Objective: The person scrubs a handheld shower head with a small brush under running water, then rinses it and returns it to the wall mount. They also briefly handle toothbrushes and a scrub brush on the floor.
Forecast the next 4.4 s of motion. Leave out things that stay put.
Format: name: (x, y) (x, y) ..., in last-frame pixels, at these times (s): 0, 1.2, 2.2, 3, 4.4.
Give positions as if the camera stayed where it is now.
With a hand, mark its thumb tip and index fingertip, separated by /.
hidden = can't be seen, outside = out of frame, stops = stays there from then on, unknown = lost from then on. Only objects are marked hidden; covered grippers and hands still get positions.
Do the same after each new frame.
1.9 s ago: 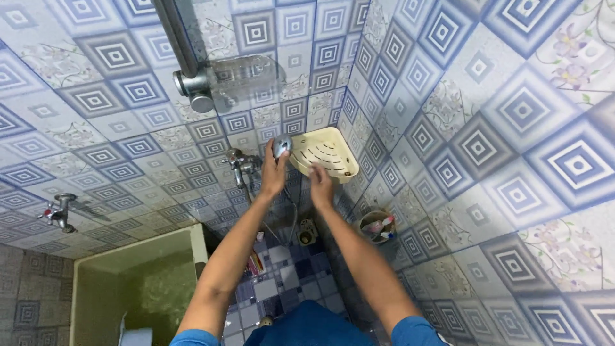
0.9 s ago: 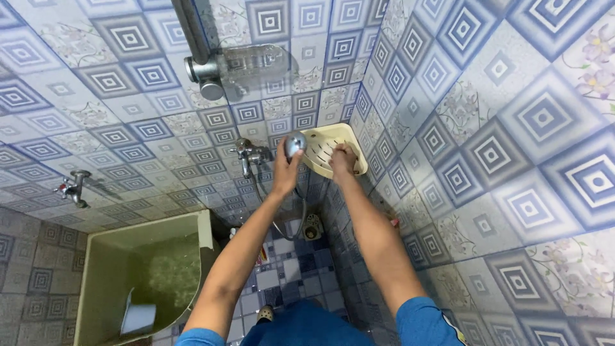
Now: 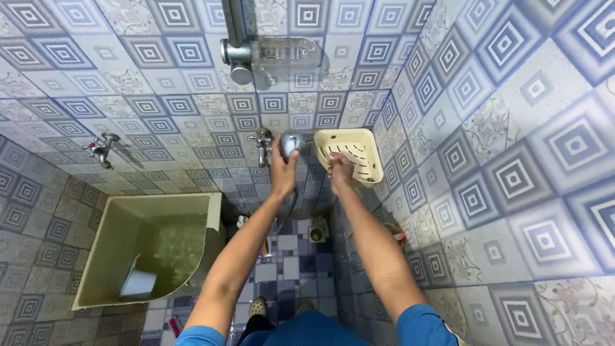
chrome handheld shower head with hose: (289, 144) (330, 159) (226, 58) (326, 117) (314, 119)
left hand: (297, 149)/(279, 135) (334, 164)/(321, 147) (242, 73)/(206, 50) (331, 133)/(326, 102) (316, 127)/(301, 113)
right hand: (336, 157)/(330, 154) (350, 158)/(353, 154) (328, 137)/(330, 131) (354, 122)/(350, 117) (362, 154)/(364, 150)

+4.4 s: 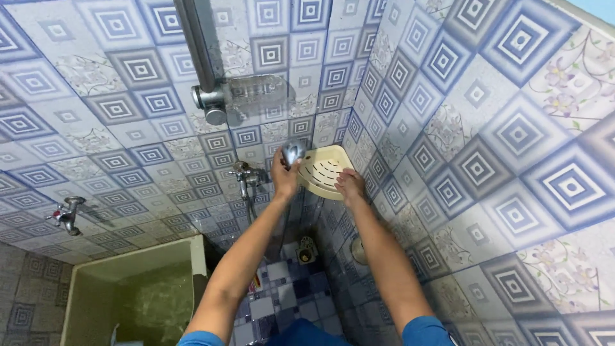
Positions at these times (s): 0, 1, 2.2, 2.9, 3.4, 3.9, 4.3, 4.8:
chrome handheld shower head with hose: (294, 151) (299, 155) (333, 188) (271, 168) (326, 192) (328, 176) (278, 162) (313, 179)
left hand: (298, 158)/(279, 147) (305, 165)/(287, 152) (331, 193)/(327, 174) (278, 174)/(257, 168) (324, 199)/(320, 180) (325, 186)/(319, 164) (287, 173)/(266, 162) (306, 188)/(299, 171)
right hand: (343, 174)/(343, 170) (354, 173)/(349, 178) (344, 177)/(341, 177) (333, 185)/(335, 181) (334, 180)/(333, 179) (334, 184)/(329, 190) (323, 188)/(325, 189) (325, 177)/(322, 177)

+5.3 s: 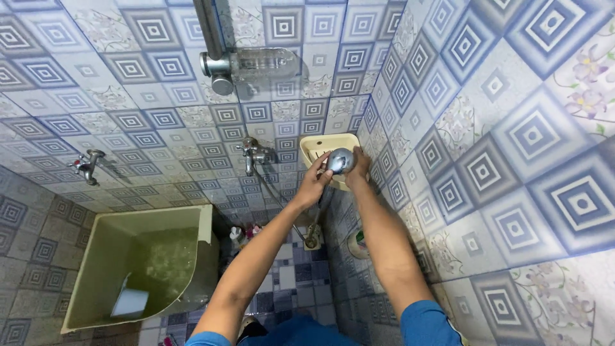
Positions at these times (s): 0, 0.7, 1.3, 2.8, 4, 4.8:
chrome handheld shower head with hose: (340, 161) (334, 151) (323, 129) (321, 145) (296, 106) (360, 135)
left hand: (330, 169)/(328, 151) (327, 162)/(321, 144) (328, 141)/(314, 126) (283, 155)/(289, 154) (275, 170)/(279, 179) (268, 171)/(272, 174)
right hand: (355, 146)/(350, 147) (353, 142)/(353, 144) (313, 163)/(321, 153) (317, 176)/(324, 167) (304, 139)/(302, 130) (340, 164)/(343, 159)

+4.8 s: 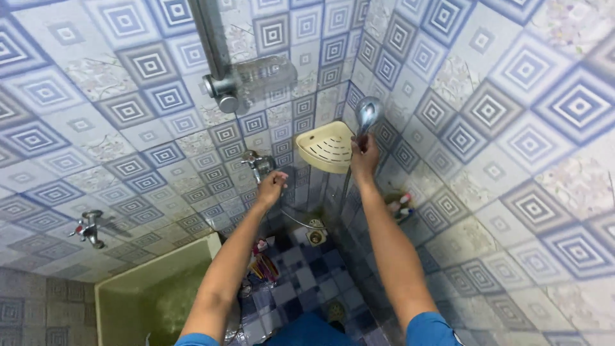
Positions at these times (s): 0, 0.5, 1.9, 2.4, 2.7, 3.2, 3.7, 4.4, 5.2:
chrome handheld shower head with hose: (368, 111) (353, 158) (319, 195) (291, 188) (283, 195) (261, 206) (259, 191) (213, 202) (294, 166)
left hand: (284, 173)/(287, 175) (335, 177)/(331, 170) (260, 250)/(262, 246) (244, 261)/(246, 257) (243, 260)/(245, 256) (260, 225)/(254, 221) (232, 244)/(234, 238) (199, 287)/(200, 281) (238, 251)/(240, 248)
right hand: (357, 142)/(358, 138) (339, 184)/(350, 177) (323, 218)/(323, 208) (308, 205)/(305, 194) (303, 206)/(298, 197) (283, 219)/(276, 209) (275, 211)/(271, 200) (239, 211)/(230, 203) (304, 189)/(304, 178)

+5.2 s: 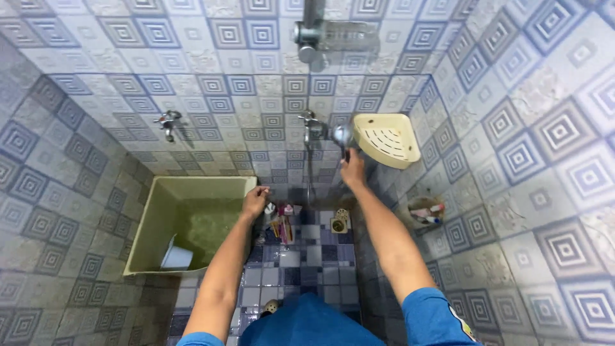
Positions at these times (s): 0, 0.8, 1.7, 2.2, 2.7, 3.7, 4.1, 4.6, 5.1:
chrome handheld shower head with hose: (343, 136) (374, 164) (373, 173) (406, 153) (366, 136) (373, 139) (399, 158) (373, 166) (377, 158)
left hand: (267, 188)/(269, 187) (297, 192)/(299, 191) (289, 193)/(292, 193) (288, 192)/(291, 192) (285, 193)/(287, 191) (288, 193)/(291, 193) (283, 195)/(286, 195) (276, 199)/(279, 200) (309, 150)/(314, 152)
right hand: (343, 159)/(347, 150) (367, 185)/(374, 178) (370, 193)/(374, 188) (389, 168)/(398, 166) (366, 159)/(370, 151) (373, 159)/(381, 151) (381, 174)/(389, 172) (369, 182)/(374, 180) (368, 171)/(371, 172)

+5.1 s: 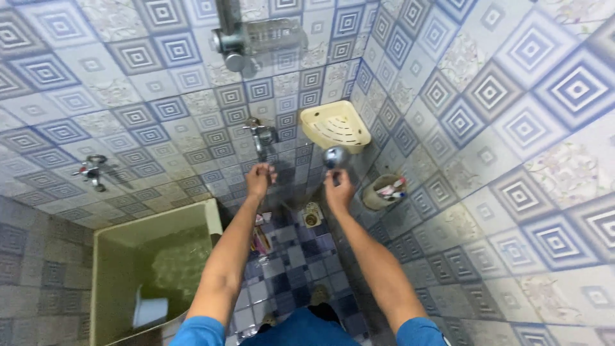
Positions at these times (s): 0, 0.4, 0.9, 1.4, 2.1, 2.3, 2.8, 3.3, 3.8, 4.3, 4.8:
chrome handheld shower head with hose: (335, 158) (330, 157) (339, 144) (316, 137) (315, 129) (327, 134) (322, 125) (311, 126) (312, 138) (291, 133) (300, 131)
left hand: (265, 165)/(270, 165) (316, 124)/(319, 128) (305, 126)/(307, 134) (321, 139)/(306, 136) (328, 136)/(310, 126) (337, 145)/(322, 128) (332, 135)/(315, 120) (326, 129)/(306, 119) (323, 142)/(306, 132) (307, 132)/(285, 132) (265, 125)/(251, 120)
right hand: (330, 173)/(334, 172) (327, 173)/(331, 179) (329, 161)/(338, 161) (310, 161)/(318, 155) (341, 136)/(336, 136) (349, 120)/(337, 119) (345, 126)/(349, 125) (352, 123)/(353, 122) (346, 134)/(341, 131) (303, 169)/(302, 158) (306, 157)/(310, 158)

